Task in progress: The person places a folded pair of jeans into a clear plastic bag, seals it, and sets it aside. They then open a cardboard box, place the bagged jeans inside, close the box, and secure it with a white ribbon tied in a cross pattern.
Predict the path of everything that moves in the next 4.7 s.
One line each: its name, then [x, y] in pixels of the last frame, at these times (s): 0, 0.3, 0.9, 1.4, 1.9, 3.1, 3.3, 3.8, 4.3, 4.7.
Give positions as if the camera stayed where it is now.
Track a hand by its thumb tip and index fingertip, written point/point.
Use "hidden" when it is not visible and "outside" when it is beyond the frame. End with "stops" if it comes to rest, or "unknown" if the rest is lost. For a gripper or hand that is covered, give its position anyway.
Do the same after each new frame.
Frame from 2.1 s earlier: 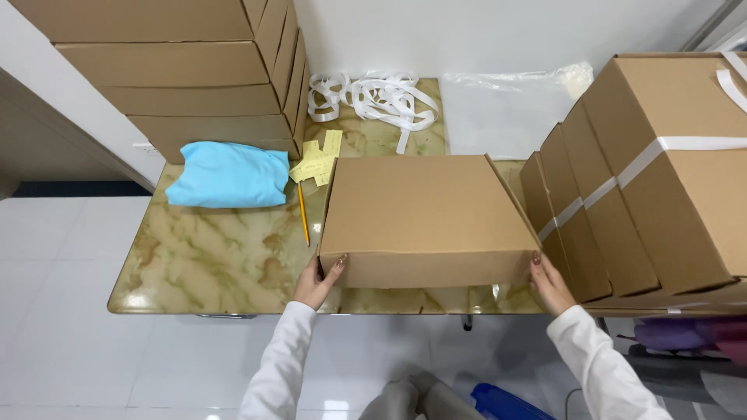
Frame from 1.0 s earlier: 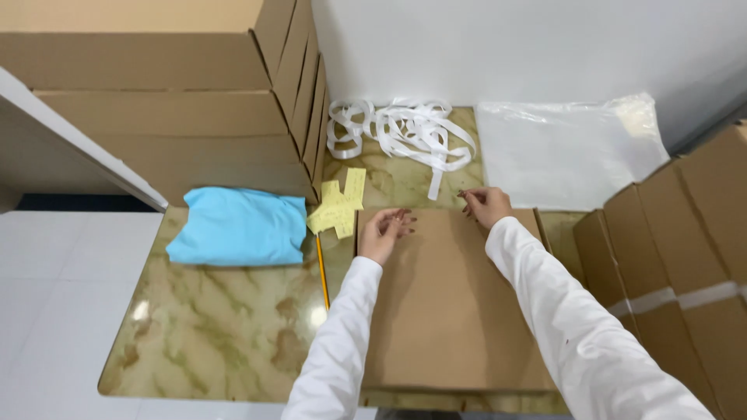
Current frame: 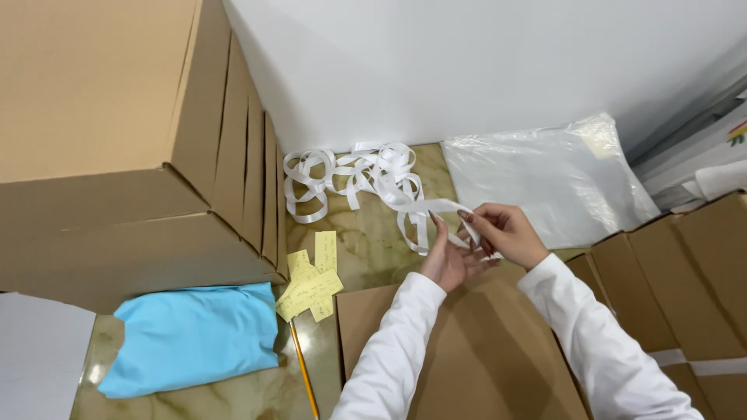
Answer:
white ribbon: [438, 207] [474, 278] [473, 300] [460, 290] [471, 300] [425, 275] [449, 289] [422, 314] [396, 309] [399, 310]
left hand: [438, 214]/[482, 226] [424, 207]/[433, 206] [451, 218]/[462, 227] [407, 218]/[421, 221] [393, 214]/[410, 207] [309, 220]/[316, 220] [300, 223]/[307, 227] [325, 338]/[338, 323] [335, 299]/[343, 269] [324, 354]/[322, 343]
right hand: [466, 217]/[461, 224] [526, 328]/[526, 340] [512, 322]/[520, 274] [489, 314]/[472, 320] [525, 351]/[521, 354] [552, 316]/[547, 331] [604, 301]/[584, 307] [521, 294]/[545, 252] [468, 277]/[462, 235] [470, 299]/[467, 282]

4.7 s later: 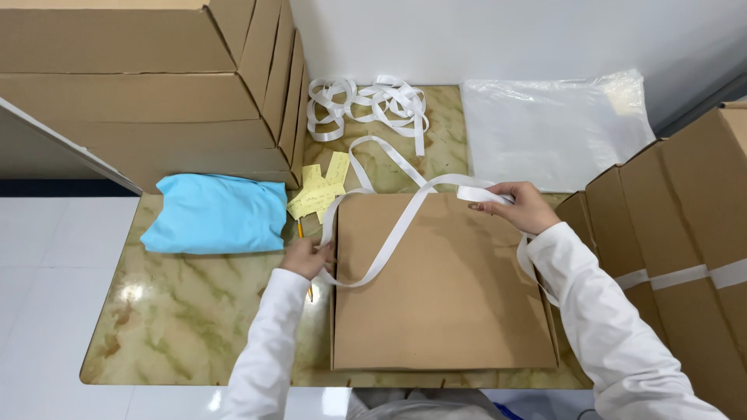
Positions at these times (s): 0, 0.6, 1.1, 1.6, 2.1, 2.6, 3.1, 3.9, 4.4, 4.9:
white ribbon: [406, 218] [433, 191] [430, 192] [435, 176] [473, 178] [459, 196] [380, 248] [390, 242] [331, 240] [337, 244]
left hand: [334, 251]/[334, 245] [427, 187]/[435, 169] [410, 194]/[412, 185] [420, 143]/[420, 137] [466, 204]/[464, 197] [455, 191]/[465, 188] [269, 206]/[271, 209] [373, 211]/[394, 229] [199, 244]/[201, 246] [129, 302]/[128, 299]
right hand: [473, 209]/[473, 196] [475, 216]/[474, 221] [479, 207]/[476, 215] [499, 182]/[492, 179] [484, 153]/[464, 159] [452, 203]/[454, 229] [435, 252]/[456, 271] [387, 232]/[404, 250] [444, 222]/[466, 238] [538, 190]/[548, 207]

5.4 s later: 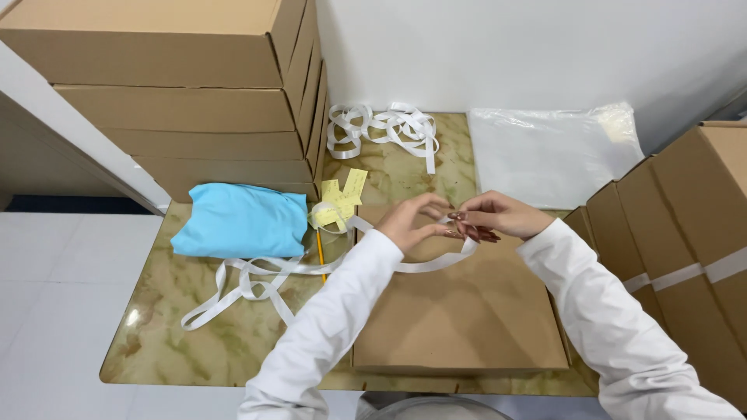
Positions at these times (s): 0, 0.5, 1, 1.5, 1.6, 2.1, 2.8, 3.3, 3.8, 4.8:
brown cardboard box: [455, 287] [455, 287] [455, 287] [455, 287] [455, 287] [455, 287] [446, 287] [458, 288] [472, 193] [485, 248]
white ribbon: [426, 265] [472, 158] [424, 201] [445, 246] [451, 251] [449, 272] [442, 275] [452, 272] [466, 216] [536, 148]
left hand: [449, 233]/[448, 203] [330, 206]/[327, 208] [418, 221]/[421, 224] [415, 256]/[409, 249] [406, 257]/[401, 255] [355, 269]/[340, 274] [347, 258]/[348, 266] [358, 255]/[362, 265] [354, 173]/[362, 169] [358, 222]/[355, 224]
right hand: [458, 219]/[461, 235] [668, 109]/[672, 90] [444, 204]/[428, 187] [476, 248]/[476, 251] [502, 252]/[503, 256] [556, 276]/[564, 285] [538, 268]/[531, 275] [541, 262]/[537, 265] [565, 204]/[567, 191] [579, 240]/[579, 238]

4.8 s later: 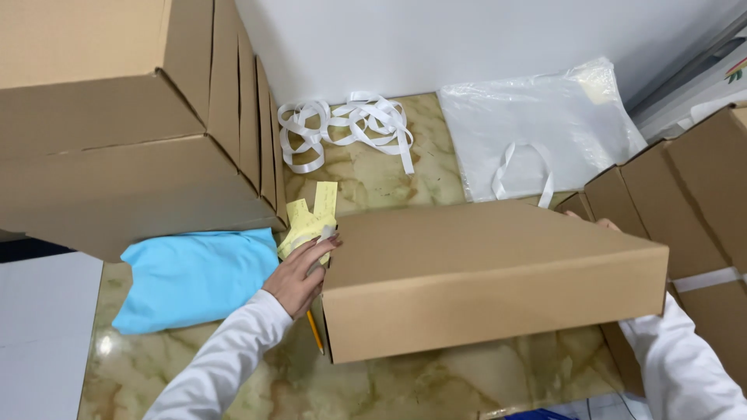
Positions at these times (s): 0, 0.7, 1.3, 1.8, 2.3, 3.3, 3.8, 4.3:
brown cardboard box: [479, 280] [447, 328] stops
white ribbon: [519, 149] [314, 316] [302, 315] [308, 321] [311, 319] [358, 292] [435, 268] [444, 284]
left hand: [326, 278]/[322, 277] [319, 337]/[318, 339] [312, 329]/[305, 330] [304, 322]/[299, 328] [297, 298]/[299, 297] [441, 269]/[441, 262] [431, 272]/[436, 272] [431, 272]/[433, 272]
right hand: [572, 238]/[570, 233] [562, 314]/[566, 309] [549, 302]/[552, 288] [560, 286]/[578, 273] [573, 262]/[573, 265] [331, 269]/[335, 289] [507, 215]/[497, 209] [427, 256]/[426, 268]

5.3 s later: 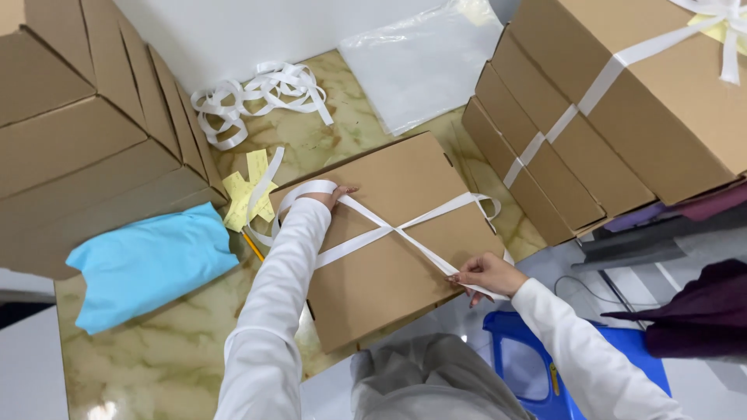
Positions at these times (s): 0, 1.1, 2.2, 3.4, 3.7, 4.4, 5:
brown cardboard box: [391, 236] [395, 246] [413, 239] [436, 103] [458, 126] [443, 227] [437, 244]
white ribbon: [394, 229] [401, 232] [418, 229] [451, 127] [491, 117] [459, 219] [454, 241]
left hand: [348, 194]/[333, 202] [369, 158]/[359, 166] [339, 188]/[324, 208] [305, 158]/[305, 137] [310, 166]/[315, 144] [349, 269]/[347, 246] [345, 263]/[344, 259]
right hand: [451, 278]/[454, 283] [468, 315]/[458, 316] [500, 243]/[503, 255] [527, 103]/[531, 91] [545, 116]/[544, 105] [556, 227]/[536, 211] [530, 237]/[534, 231]

